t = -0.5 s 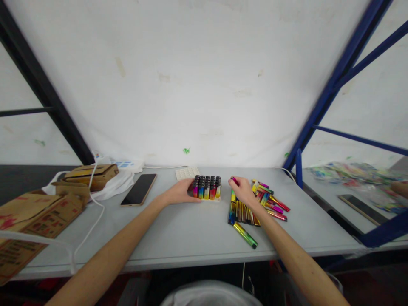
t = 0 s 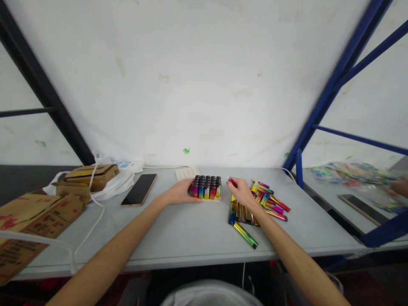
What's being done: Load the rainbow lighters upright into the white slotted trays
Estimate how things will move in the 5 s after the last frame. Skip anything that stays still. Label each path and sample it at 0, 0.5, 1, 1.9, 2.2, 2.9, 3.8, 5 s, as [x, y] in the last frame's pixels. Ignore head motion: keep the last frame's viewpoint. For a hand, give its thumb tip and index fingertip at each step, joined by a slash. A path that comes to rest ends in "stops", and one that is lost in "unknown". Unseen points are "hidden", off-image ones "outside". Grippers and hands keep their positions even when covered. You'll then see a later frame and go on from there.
white slotted tray full of lighters: [207, 190] [207, 190] [207, 190] [207, 191] [208, 190] [218, 175] stops
white slotted tray: [187, 173] [187, 173] [187, 173] [187, 173] [187, 173] [187, 173] [214, 195] [211, 196]
magenta and gold lighter: [233, 182] [229, 181] [221, 189] [218, 193] [218, 193] hidden hidden hidden
left hand: [202, 202]/[199, 187] [202, 202]/[200, 187] [201, 201]/[202, 185] [201, 202]/[198, 188] [202, 202]/[197, 188] [214, 184]/[208, 173] [212, 207]/[213, 201] [185, 168]/[182, 168]
right hand: [227, 182]/[233, 188] [224, 180]/[227, 188] [219, 189]/[227, 196] [233, 178]/[235, 183] [231, 187]/[235, 184] [234, 186]/[238, 184] [230, 178]/[231, 181] [226, 184]/[227, 184]

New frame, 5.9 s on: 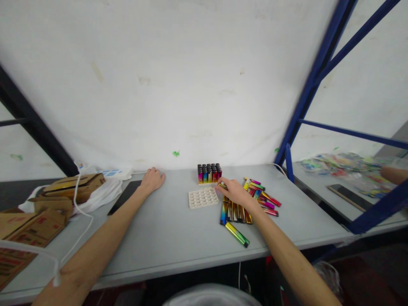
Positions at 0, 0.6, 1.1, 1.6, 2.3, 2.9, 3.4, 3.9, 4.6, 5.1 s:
blue and gold lighter: [222, 185] [223, 181] [223, 179] [223, 180] [222, 182] [223, 182] [221, 181] [207, 187] [196, 188] [194, 185]
left hand: [164, 173]/[159, 175] [165, 173]/[159, 171] [190, 187]/[189, 184] [194, 211]/[194, 195] [197, 213]/[197, 197] [197, 213]/[197, 196] [197, 211]/[195, 195] [200, 211]/[198, 196] [199, 210]/[196, 196] [197, 207]/[194, 194]
right hand: [217, 186]/[217, 186] [220, 182]/[217, 182] [219, 180]/[219, 181] [217, 178]/[222, 187] [222, 172]/[223, 187] [223, 173]/[226, 186] [221, 172]/[220, 187] [206, 185]/[206, 184] [195, 188]/[195, 187] [232, 180]/[233, 181]

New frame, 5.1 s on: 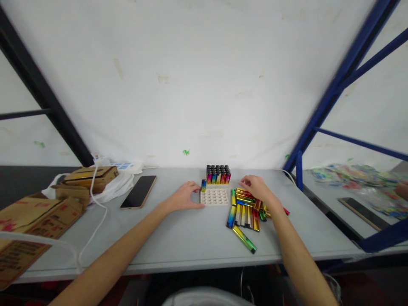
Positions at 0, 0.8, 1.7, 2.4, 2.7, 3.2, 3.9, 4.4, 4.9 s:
red and gold lighter: [244, 184] [238, 176] [221, 175] [221, 182] [220, 184] [209, 192] [204, 189] stops
right hand: [239, 182]/[240, 184] [239, 177]/[238, 177] [219, 163]/[221, 178] [218, 172]/[222, 184] [218, 171]/[221, 186] [207, 184]/[209, 189] [204, 188]/[206, 187] [227, 178]/[229, 183] [245, 194]/[246, 194]

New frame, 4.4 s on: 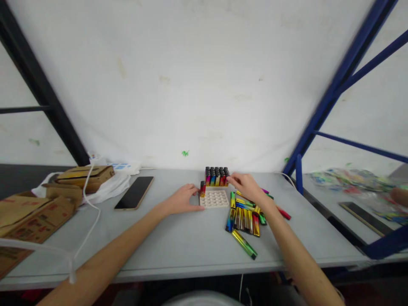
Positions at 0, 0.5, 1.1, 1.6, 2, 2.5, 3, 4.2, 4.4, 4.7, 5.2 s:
red and gold lighter: hidden [250, 194] [241, 170] [222, 174] [224, 181] [223, 185] [223, 186] [205, 195] stops
right hand: [227, 180]/[229, 186] [245, 197]/[247, 197] [241, 168]/[239, 168] [220, 171]/[217, 174] [215, 178]/[223, 188] [217, 183]/[222, 191] [216, 184]/[221, 192] [204, 195]/[205, 195] [203, 195]/[206, 194] [207, 191]/[212, 195] [257, 188]/[259, 188]

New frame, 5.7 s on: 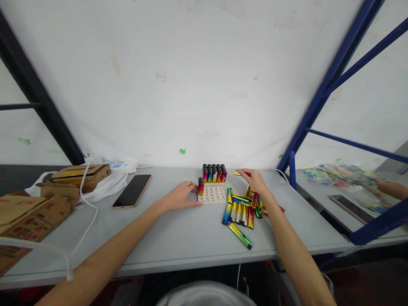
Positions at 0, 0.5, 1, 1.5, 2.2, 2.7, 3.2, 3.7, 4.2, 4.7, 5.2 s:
purple and gold lighter: [242, 173] [223, 180] [225, 183] [224, 184] [222, 183] [207, 189] [203, 192] stops
silvery rainbow lighter: [248, 191] [248, 191] [248, 191] [248, 191] [248, 191] [248, 191] [248, 191] [248, 191] [248, 191] [236, 186] [237, 177]
right hand: [239, 171]/[237, 173] [220, 175]/[218, 182] [221, 173]/[226, 188] [222, 175]/[227, 188] [220, 174]/[214, 180] [206, 187]/[208, 188] [200, 191]/[202, 189] [204, 194]/[209, 195] [247, 182]/[251, 181] [234, 188]/[236, 186] [232, 173]/[234, 178]

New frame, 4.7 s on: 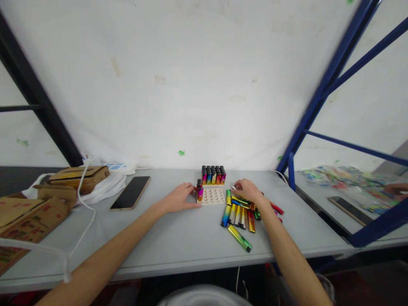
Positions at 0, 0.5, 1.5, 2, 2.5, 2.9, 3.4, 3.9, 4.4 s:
silvery rainbow lighter: [235, 188] [236, 178] [227, 182] [224, 184] [211, 193] [204, 196] [202, 196] stops
right hand: [233, 190]/[235, 188] [231, 175]/[233, 180] unknown

